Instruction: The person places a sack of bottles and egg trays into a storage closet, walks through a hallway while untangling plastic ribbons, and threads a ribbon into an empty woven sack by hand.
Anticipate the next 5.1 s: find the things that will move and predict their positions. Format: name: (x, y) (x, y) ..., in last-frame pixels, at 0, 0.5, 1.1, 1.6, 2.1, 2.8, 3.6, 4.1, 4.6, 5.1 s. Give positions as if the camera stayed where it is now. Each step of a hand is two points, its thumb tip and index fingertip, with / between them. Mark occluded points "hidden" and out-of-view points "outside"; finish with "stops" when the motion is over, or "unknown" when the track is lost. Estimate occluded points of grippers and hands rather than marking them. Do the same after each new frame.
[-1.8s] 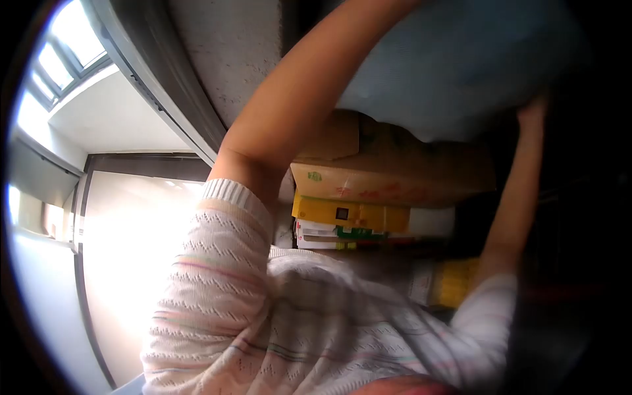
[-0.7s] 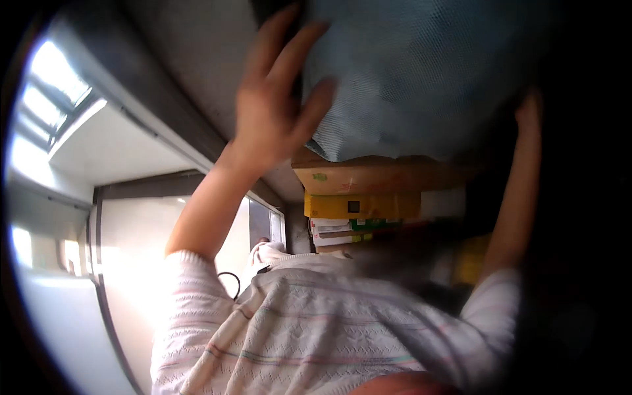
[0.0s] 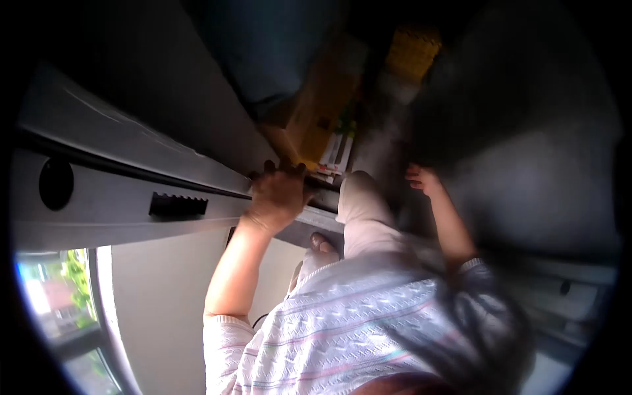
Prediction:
gray metal door: (548, 373) (548, 373) (548, 373) (475, 355) outside outside outside outside outside hidden
left hand: (302, 198)/(295, 173) (267, 195)/(263, 185) (377, 337)/(375, 330) (363, 384)/(360, 380) outside outside outside outside outside outside/(432, 394)
right hand: (410, 164)/(408, 166) (367, 243)/(366, 243) (502, 360)/(499, 355) (504, 383)/(505, 377) outside outside outside outside outside outside

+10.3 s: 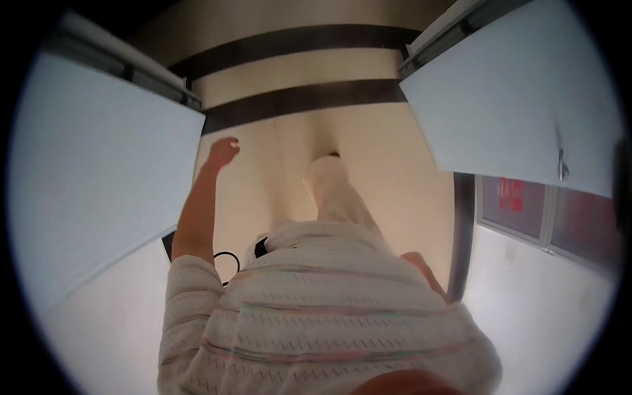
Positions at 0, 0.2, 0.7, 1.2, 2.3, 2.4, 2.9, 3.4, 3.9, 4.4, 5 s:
left hand: (237, 151)/(235, 143) (248, 175)/(244, 169) (213, 180)/(211, 181) (245, 176)/(243, 172) (196, 185)/(194, 179) (187, 198)/(187, 194) (206, 153)/(203, 150) (258, 18)/(253, 19) outside outside outside
right hand: (402, 253)/(402, 254) (422, 207)/(420, 206) (395, 212)/(391, 212) (405, 204)/(405, 207) (373, 212)/(372, 212) (378, 199)/(377, 198) (404, 258)/(400, 258) (459, 34)/(456, 38) (459, 28)/(460, 31) outside outside

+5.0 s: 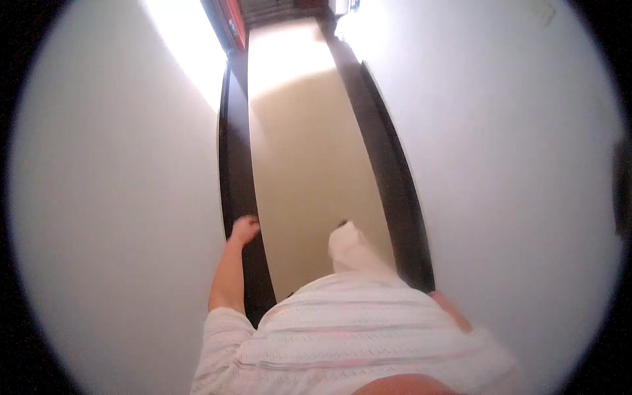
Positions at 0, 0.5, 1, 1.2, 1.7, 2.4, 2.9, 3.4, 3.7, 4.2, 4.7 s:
left hand: (255, 227)/(253, 222) (208, 205)/(207, 208) (252, 69)/(250, 72) (243, 78)/(241, 81) (254, 7)/(253, 9) outside outside outside (495, 10)/(493, 11) (544, 60)/(542, 61) (573, 110)/(571, 111)
right hand: (424, 294)/(425, 297) (397, 152)/(395, 154) (398, 143)/(398, 148) (388, 82)/(389, 88) (379, 16)/(379, 22) (386, 17)/(384, 20) (456, 3)/(455, 6) (508, 21)/(506, 23) (525, 45)/(523, 46) (559, 91)/(557, 92) (581, 140)/(580, 140)

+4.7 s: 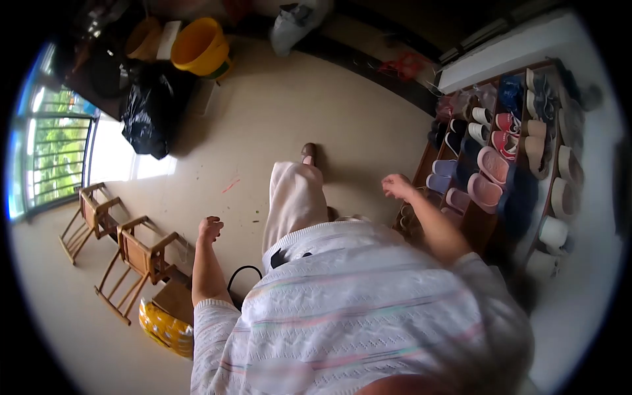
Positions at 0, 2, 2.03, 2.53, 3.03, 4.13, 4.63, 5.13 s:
red plastic ribbon: (402, 66) (402, 66) (402, 66) (402, 66) (394, 61) outside outside outside
white plastic ribbon: (423, 81) (393, 39) (393, 40) (391, 38) (403, 55) outside (473, 16) (495, 31)
left hand: (219, 214)/(218, 209) (389, 19)/(386, 17) (389, 20)/(387, 19) (405, 22)/(406, 24) (402, 33)/(401, 33) outside unknown
right hand: (387, 174)/(384, 174) (401, 18)/(398, 19) (402, 18)/(399, 19) (412, 23)/(411, 26) (416, 29)/(414, 27) outside outside outside

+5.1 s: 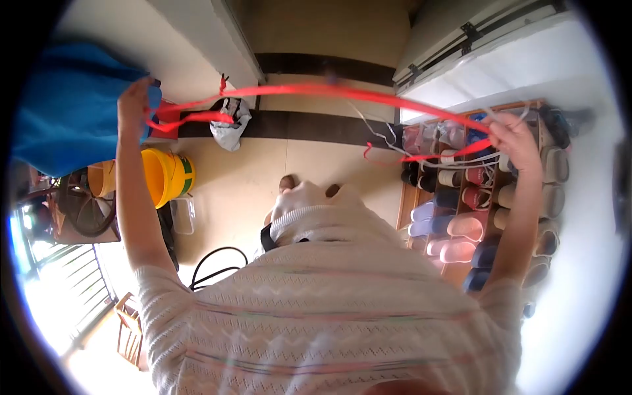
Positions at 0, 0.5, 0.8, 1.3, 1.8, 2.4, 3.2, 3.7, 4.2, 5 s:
red plastic ribbon: (331, 91) (269, 126) (299, 102) (304, 69) (261, 118) (274, 137) (301, 122) (276, 151) (320, 132) (382, 158)
white plastic ribbon: (459, 158) (412, 108) (408, 105) (312, 92) (328, 125) (272, 169) (372, 189) (277, 133) (352, 152) (398, 147)
left hand: (146, 81)/(151, 82) (107, 166)/(109, 168) (127, 170)/(128, 172) (300, 56)/(308, 56) (250, 78)/(256, 84) (253, 109)/(276, 100) (193, 140)/(200, 146) (262, 154)/(267, 143) (294, 161)/(298, 156) (384, 160)/(385, 156)
right hand: (491, 127)/(484, 125) (459, 76)/(461, 80) (503, 29)/(496, 30) (326, 3)/(325, 3) (343, 34)/(325, 40) (273, 105)/(269, 118) (467, 132)/(456, 131) (269, 146)/(267, 143) (364, 105)/(351, 107) (391, 170)/(386, 175)

